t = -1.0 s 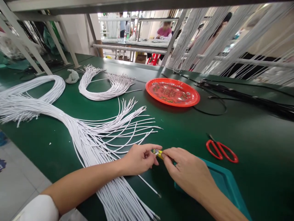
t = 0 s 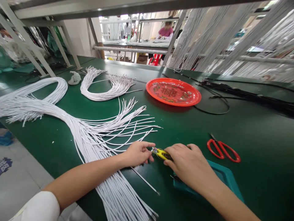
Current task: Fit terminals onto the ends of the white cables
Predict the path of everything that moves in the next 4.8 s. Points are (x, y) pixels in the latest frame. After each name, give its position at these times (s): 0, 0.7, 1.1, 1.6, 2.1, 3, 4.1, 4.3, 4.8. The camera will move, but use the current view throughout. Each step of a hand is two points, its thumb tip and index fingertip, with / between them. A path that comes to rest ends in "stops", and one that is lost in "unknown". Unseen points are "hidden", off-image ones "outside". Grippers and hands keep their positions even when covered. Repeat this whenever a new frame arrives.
white cable: (150, 152) (149, 144) (150, 147) (145, 137) (134, 106) hidden hidden hidden hidden
white cable: (146, 181) (146, 181) (146, 181) (146, 181) (146, 181) (158, 155) (148, 146) (149, 148) (148, 150)
left hand: (152, 153)/(155, 145) (149, 146)/(150, 134) (151, 148)/(152, 138) (146, 138)/(151, 139) (137, 113)/(137, 107) (156, 157)/(156, 157) (149, 145)/(150, 149) (152, 148)/(152, 152) (149, 152)/(150, 155)
right hand: (169, 159)/(167, 157) (162, 151)/(161, 146) (155, 145)/(153, 147) (165, 141)/(164, 137) (183, 145)/(179, 141) (168, 158)/(164, 156) (151, 147)/(151, 145) (154, 149)/(153, 147) (156, 156)/(151, 151)

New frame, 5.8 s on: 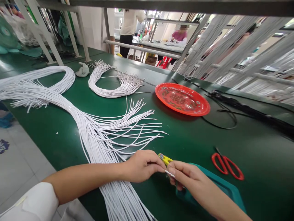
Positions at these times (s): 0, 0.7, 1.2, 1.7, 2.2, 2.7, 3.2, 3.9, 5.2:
white cable: (168, 173) (161, 159) (160, 158) (158, 161) (155, 156) (153, 159) (152, 160) (151, 156) hidden
left hand: (164, 170)/(167, 174) (164, 160)/(157, 155) (163, 158)/(157, 153) (158, 168)/(165, 154) (157, 158)/(160, 150) (158, 159)/(159, 151) (155, 162)/(158, 153) (156, 155)/(158, 144) (156, 172)/(153, 167)
right hand: (166, 166)/(172, 180) (165, 161)/(160, 161) (167, 165)/(165, 159) (164, 164)/(160, 164) (175, 165)/(171, 159) (173, 165)/(170, 167) (171, 166)/(168, 163) (167, 166)/(168, 152) (181, 158)/(175, 152)

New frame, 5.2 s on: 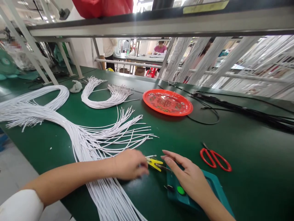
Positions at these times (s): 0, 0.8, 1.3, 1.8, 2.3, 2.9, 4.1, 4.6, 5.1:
white cable: (146, 161) (150, 150) (149, 158) (144, 149) (147, 155) (143, 145) (148, 155) (149, 157) (151, 157)
left hand: (146, 174)/(145, 170) (149, 153)/(151, 155) (149, 159)/(151, 160) (145, 148)/(145, 151) (148, 155)/(149, 158) (143, 146)/(142, 150) (149, 154)/(147, 156) (149, 158)/(149, 159) (151, 158)/(149, 158)
right hand: (166, 157)/(163, 152) (166, 157)/(162, 154) (153, 158)/(151, 159) (147, 147)/(145, 146) (150, 153)/(148, 153) (150, 160)/(149, 165) (154, 160)/(150, 162) (151, 157)/(150, 161) (153, 158)/(153, 165)

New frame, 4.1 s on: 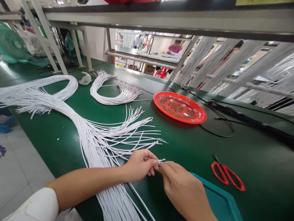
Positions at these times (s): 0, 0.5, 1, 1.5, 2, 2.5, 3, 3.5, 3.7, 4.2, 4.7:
white cable: (159, 161) (160, 164) (162, 164) (158, 160) (155, 165) (139, 146) (154, 158) (154, 164) (153, 165) (152, 166) (151, 163)
left hand: (160, 161)/(157, 162) (159, 164)/(159, 165) (164, 166)/(160, 165) (158, 166)/(159, 156) (153, 169)/(158, 161) (140, 140)/(144, 133) (153, 160)/(159, 152) (152, 167)/(158, 158) (151, 169)/(158, 160) (151, 171)/(156, 162) (150, 168)/(155, 158)
right hand: (166, 168)/(160, 169) (163, 164)/(161, 168) (166, 166)/(163, 172) (174, 168)/(172, 169) (170, 177)/(168, 169) (171, 177)/(165, 170) (171, 175)/(164, 170) (170, 175)/(169, 176) (170, 175)/(169, 177) (169, 177)/(168, 174) (165, 178)/(166, 164)

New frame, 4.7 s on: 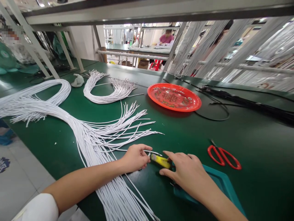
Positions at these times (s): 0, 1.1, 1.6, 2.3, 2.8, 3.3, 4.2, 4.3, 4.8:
white cable: (148, 155) (144, 150) (139, 135) hidden hidden hidden hidden hidden hidden
white cable: (140, 195) (140, 195) (140, 195) (152, 153) (154, 154) (143, 151) (152, 151) (153, 151) (150, 145)
left hand: (148, 159)/(152, 150) (150, 145)/(147, 145) (141, 135)/(141, 135) (155, 155)/(162, 150) (156, 154)/(161, 155) (155, 149)/(156, 152) (158, 151)/(156, 157) (157, 150)/(155, 157) (153, 145)/(153, 151)
right hand: (163, 168)/(163, 154) (161, 178)/(157, 171) unknown

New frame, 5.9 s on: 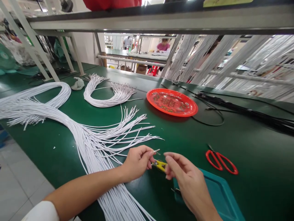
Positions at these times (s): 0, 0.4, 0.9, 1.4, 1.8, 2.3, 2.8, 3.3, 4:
white cable: (155, 152) (157, 159) (159, 161) (159, 162) (157, 156) (153, 159) (153, 159) (151, 162) (150, 161)
left hand: (153, 151)/(155, 156) (155, 159)/(158, 162) (158, 160)/(159, 163) (156, 162)/(159, 164) (157, 160)/(158, 154) (157, 162)/(158, 153) (157, 163)/(157, 153) (150, 167)/(155, 158) (151, 166)/(154, 156)
right hand: (163, 156)/(162, 158) (163, 159)/(159, 162) (164, 162)/(162, 167) (163, 163)/(162, 171) (171, 166)/(167, 162) (169, 169)/(168, 171) (167, 169)/(164, 168) (167, 170)/(168, 171) (163, 175)/(163, 156)

